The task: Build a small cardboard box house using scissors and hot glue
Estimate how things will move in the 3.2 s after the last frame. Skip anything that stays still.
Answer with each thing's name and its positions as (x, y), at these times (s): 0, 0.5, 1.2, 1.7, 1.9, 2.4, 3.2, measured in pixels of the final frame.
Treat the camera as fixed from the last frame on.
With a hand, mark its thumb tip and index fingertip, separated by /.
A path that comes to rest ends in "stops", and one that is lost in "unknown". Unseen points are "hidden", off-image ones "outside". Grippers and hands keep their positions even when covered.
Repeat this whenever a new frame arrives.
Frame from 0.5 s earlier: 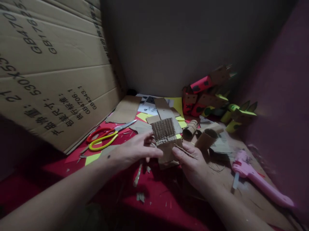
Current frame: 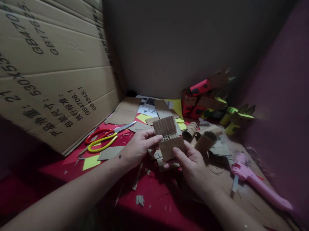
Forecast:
plain folded cardboard piece: (168, 137) (175, 149) (169, 150) (168, 150) (167, 146) (169, 152) (174, 158)
left hand: (165, 138)/(166, 139) (164, 148)/(171, 144) (167, 144)/(169, 141) (171, 150)/(170, 146) (171, 150)/(172, 142) (171, 153)/(170, 151) (168, 154)/(177, 151)
right hand: (173, 147)/(170, 144) (174, 145)/(170, 141) (175, 145)/(168, 143) (174, 147)/(168, 148) (172, 149)/(165, 144) (172, 148)/(165, 147) (173, 152)/(175, 149)

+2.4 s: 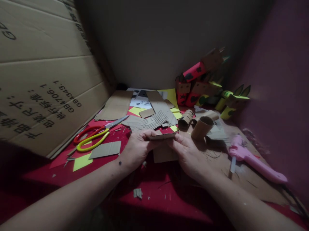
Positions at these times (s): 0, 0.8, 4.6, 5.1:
plain folded cardboard piece: (163, 142) (169, 147) (159, 134) (163, 142)
left hand: (166, 142)/(165, 140) (163, 143)/(173, 139) (156, 134)/(159, 126) (158, 136)/(165, 132)
right hand: (166, 137)/(158, 137) (168, 141)/(170, 138) unknown

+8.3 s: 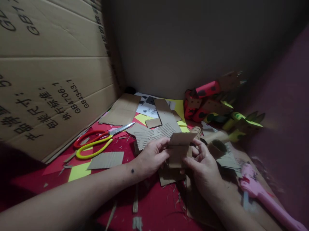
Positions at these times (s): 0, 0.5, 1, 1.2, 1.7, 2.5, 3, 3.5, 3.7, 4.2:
plain folded cardboard piece: (180, 149) (186, 168) (188, 171) (187, 165) (185, 166) (173, 160) (168, 161) (168, 167) stops
cardboard strip with black print: (154, 136) (154, 136) (154, 136) (154, 136) (149, 118) (154, 116) (161, 124) (162, 124) (162, 125) (161, 120)
left hand: (177, 152)/(181, 146) (171, 163)/(185, 158) (177, 160)/(179, 164) (159, 149)/(170, 149) (143, 121)/(145, 120) (146, 125)/(148, 119) (153, 131)/(156, 126) (153, 131)/(156, 127) (153, 131)/(156, 127) (153, 128)/(155, 123)
right hand: (181, 154)/(188, 141) (181, 163)/(184, 156) unknown

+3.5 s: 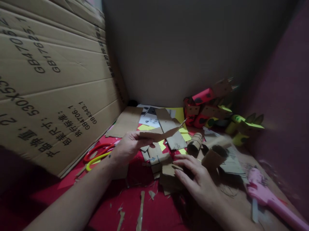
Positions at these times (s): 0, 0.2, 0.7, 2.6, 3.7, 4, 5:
plain folded cardboard piece: (171, 176) (171, 178) (171, 178) (164, 187) stops
cardboard strip with black print: (162, 134) (162, 135) (160, 131) (174, 141) (170, 144) (170, 146) (167, 153)
left hand: (154, 141)/(156, 137) (154, 142)/(157, 137) (154, 138)/(156, 133) (163, 157)/(172, 155) (167, 163)/(175, 140) (159, 142)/(161, 131) (162, 150)/(157, 156)
right hand: (176, 170)/(172, 166) (176, 170)/(173, 167) (178, 168)/(173, 164) (179, 139)/(172, 136) (173, 140)/(165, 135) (163, 148)/(158, 151) (160, 149)/(160, 144)

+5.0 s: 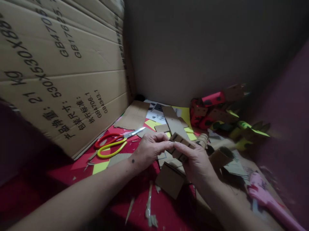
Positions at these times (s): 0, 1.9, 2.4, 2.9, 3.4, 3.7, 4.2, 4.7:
scissors with red and yellow handles: (120, 139) (157, 167) (161, 166) (163, 167) (162, 166) (163, 168) (166, 168) (166, 167)
cardboard strip with black print: (181, 147) (198, 152) (197, 153) stops
left hand: (174, 144)/(168, 149) (154, 177)/(160, 162) (156, 175)/(162, 164) (159, 179)/(163, 168) (154, 176)/(159, 171) (155, 176)/(159, 173) (158, 178)/(161, 171) (147, 172)/(157, 168)
right hand: (173, 142)/(173, 138) (196, 143)/(196, 139) (196, 145)/(199, 141) (194, 145)/(197, 142) (193, 145)/(194, 141) (195, 145)/(198, 144) (194, 148)/(195, 143) (194, 148)/(194, 143)

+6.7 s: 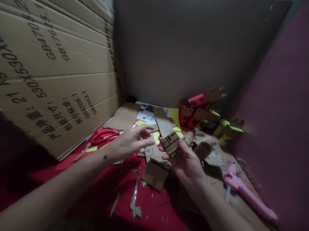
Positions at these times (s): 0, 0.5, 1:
cardboard strip with black print: (172, 147) (175, 142) (165, 139)
left hand: (153, 140)/(154, 131) (170, 154)/(178, 132) (160, 152)/(164, 124)
right hand: (178, 138)/(172, 134) (184, 136)/(177, 129) (168, 150)/(175, 135)

